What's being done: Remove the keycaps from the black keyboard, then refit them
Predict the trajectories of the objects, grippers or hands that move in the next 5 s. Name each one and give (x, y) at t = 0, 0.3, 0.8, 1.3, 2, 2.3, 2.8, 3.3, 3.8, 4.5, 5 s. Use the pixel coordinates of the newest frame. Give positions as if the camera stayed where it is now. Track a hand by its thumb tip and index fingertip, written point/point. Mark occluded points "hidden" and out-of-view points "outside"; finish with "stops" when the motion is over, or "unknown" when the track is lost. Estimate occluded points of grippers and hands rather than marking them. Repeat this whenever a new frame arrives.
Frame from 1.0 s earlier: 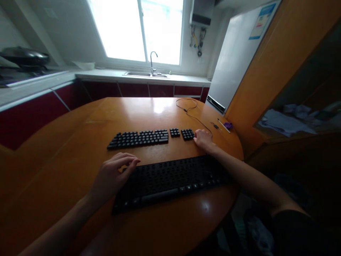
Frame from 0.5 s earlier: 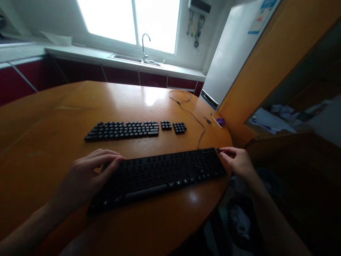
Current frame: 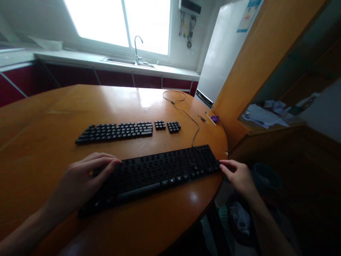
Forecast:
wide black keycap: hidden hidden hidden hidden (83, 146) (83, 146) (83, 147) (80, 162) (91, 201) (92, 205) (95, 204)
small black keycap: hidden hidden hidden hidden hidden hidden (91, 146) (94, 158) (109, 190) (107, 199) (106, 200)
left hand: (118, 166)/(120, 164) (118, 166)/(120, 165) (119, 166)/(120, 165) (116, 165)/(117, 165) (55, 132)/(61, 130) (74, 142)/(77, 142) (83, 147)/(86, 147) (77, 162)/(78, 162) (89, 204)/(92, 204) (89, 211)/(94, 209) (89, 212)/(91, 215)
right hand: (221, 165)/(219, 163) (221, 166)/(218, 164) (226, 172)/(216, 163) (233, 165)/(225, 159) (143, 145)/(135, 147) (104, 143)/(100, 146) (92, 148)/(93, 149) (91, 158)/(90, 160) (112, 188)/(109, 193) (110, 198)/(107, 204) (108, 199)/(108, 206)

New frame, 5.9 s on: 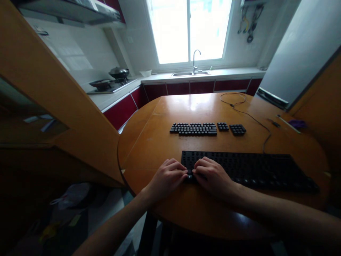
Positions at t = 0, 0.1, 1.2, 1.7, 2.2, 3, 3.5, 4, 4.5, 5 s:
small black keycap: hidden hidden hidden hidden hidden (179, 137) (189, 146) (199, 170) (200, 173) hidden
small black keycap: hidden hidden hidden hidden hidden (181, 136) (192, 143) (204, 170) (203, 172) hidden
left hand: (186, 175)/(187, 178) (186, 175)/(187, 178) (186, 175)/(187, 177) (186, 172)/(188, 171) (179, 133)/(180, 131) (179, 134)/(180, 135) (188, 147)/(189, 147) (199, 173)/(200, 174) (200, 175)/(199, 177) (195, 151)/(196, 151)
right hand: (195, 172)/(196, 177) (195, 171)/(196, 176) (195, 172)/(196, 178) (194, 171)/(195, 173) (187, 136)/(186, 136) (181, 134)/(180, 135) (194, 143)/(193, 144) (207, 171)/(205, 173) (205, 173)/(206, 179) (204, 157)/(203, 159)

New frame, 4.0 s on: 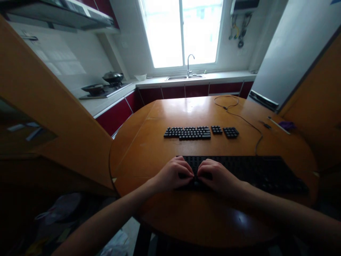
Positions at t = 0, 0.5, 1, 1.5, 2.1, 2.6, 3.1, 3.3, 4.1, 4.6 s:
small black keycap: hidden hidden hidden hidden (180, 142) (191, 151) (202, 173) (204, 176) stops
small black keycap: hidden hidden hidden hidden (183, 141) (202, 143) (206, 173) (208, 176) stops
left hand: (193, 179)/(194, 181) (194, 182)/(193, 184) (188, 156)/(190, 156) (181, 140)/(183, 138) (180, 141)/(182, 142) (191, 151)/(192, 151) (203, 177)/(204, 177) (204, 179)/(205, 180) (205, 180)/(204, 183) (206, 179)/(205, 183)
right hand: (201, 177)/(199, 179) (198, 179)/(200, 185) (197, 163)/(197, 165) (186, 138)/(185, 139) (183, 143)/(182, 143) (203, 144)/(203, 147) (209, 175)/(207, 177) (210, 177)/(208, 179) (211, 178)/(209, 184) (211, 179)/(210, 184)

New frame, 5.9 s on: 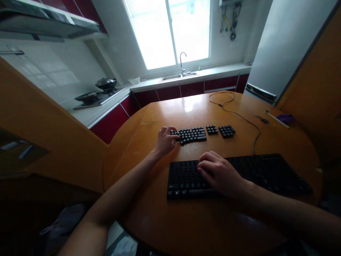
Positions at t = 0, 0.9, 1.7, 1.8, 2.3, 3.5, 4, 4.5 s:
small black keycap: hidden hidden (181, 145) (181, 145) (180, 144) (211, 184) (213, 186) hidden
small black keycap: hidden hidden (185, 143) (184, 143) (183, 142) (215, 184) (216, 185) hidden
left hand: (174, 140)/(180, 140) (175, 138)/(180, 136) (182, 146)/(182, 147) (181, 146)/(182, 147) (181, 144)/(181, 145) (213, 189)/(209, 191) (212, 187)/(210, 189) (188, 142)/(189, 140)
right hand: (199, 169)/(199, 173) (201, 172)/(199, 175) (186, 144)/(185, 146) (185, 144)/(184, 146) (185, 144)/(186, 147) (218, 187)/(216, 192) (219, 188)/(218, 192) (197, 142)/(195, 142)

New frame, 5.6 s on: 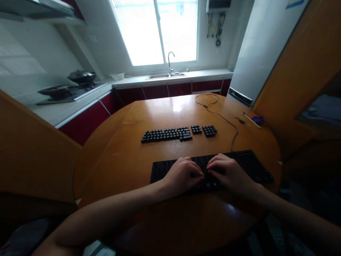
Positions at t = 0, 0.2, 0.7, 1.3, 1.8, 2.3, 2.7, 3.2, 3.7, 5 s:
small black keycap: (208, 171) (210, 177) (209, 179) (210, 181) hidden hidden hidden hidden hidden hidden
small black keycap: hidden hidden hidden hidden hidden (182, 142) (209, 167) (213, 177) (213, 178) hidden
wide black keycap: (187, 139) (187, 139) (187, 139) (187, 139) (187, 139) (187, 143) (209, 143) (222, 175) stops
left hand: (204, 179)/(204, 181) (204, 180)/(204, 183) (205, 184)/(202, 186) (203, 176)/(201, 179) (181, 140)/(182, 139) (182, 142)/(183, 142) (208, 167)/(208, 169) (213, 179)/(213, 181) (214, 179)/(213, 182) (222, 189)/(222, 180)
right hand: (210, 170)/(208, 173) (210, 178)/(208, 181) (210, 182)/(208, 186) (209, 179)/(209, 183) (191, 140)/(189, 140) (189, 140)/(189, 143) (211, 145)/(211, 146) (227, 174)/(224, 178) (226, 176)/(222, 181) (229, 181)/(224, 180)

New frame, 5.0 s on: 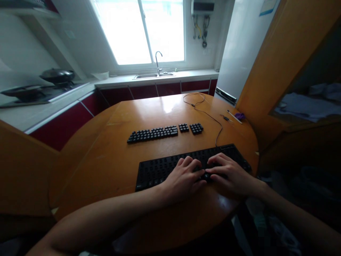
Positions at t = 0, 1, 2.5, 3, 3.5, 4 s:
left hand: (205, 182)/(206, 174) (193, 132)/(194, 133) (233, 163)/(231, 166) (233, 164)/(232, 167) (238, 170)/(231, 169) (207, 156)/(208, 157)
right hand: (213, 174)/(208, 174) (201, 133)/(198, 132) (239, 163)/(238, 166) (239, 161)/(237, 166) (243, 167)/(238, 168) (217, 137)/(213, 136)

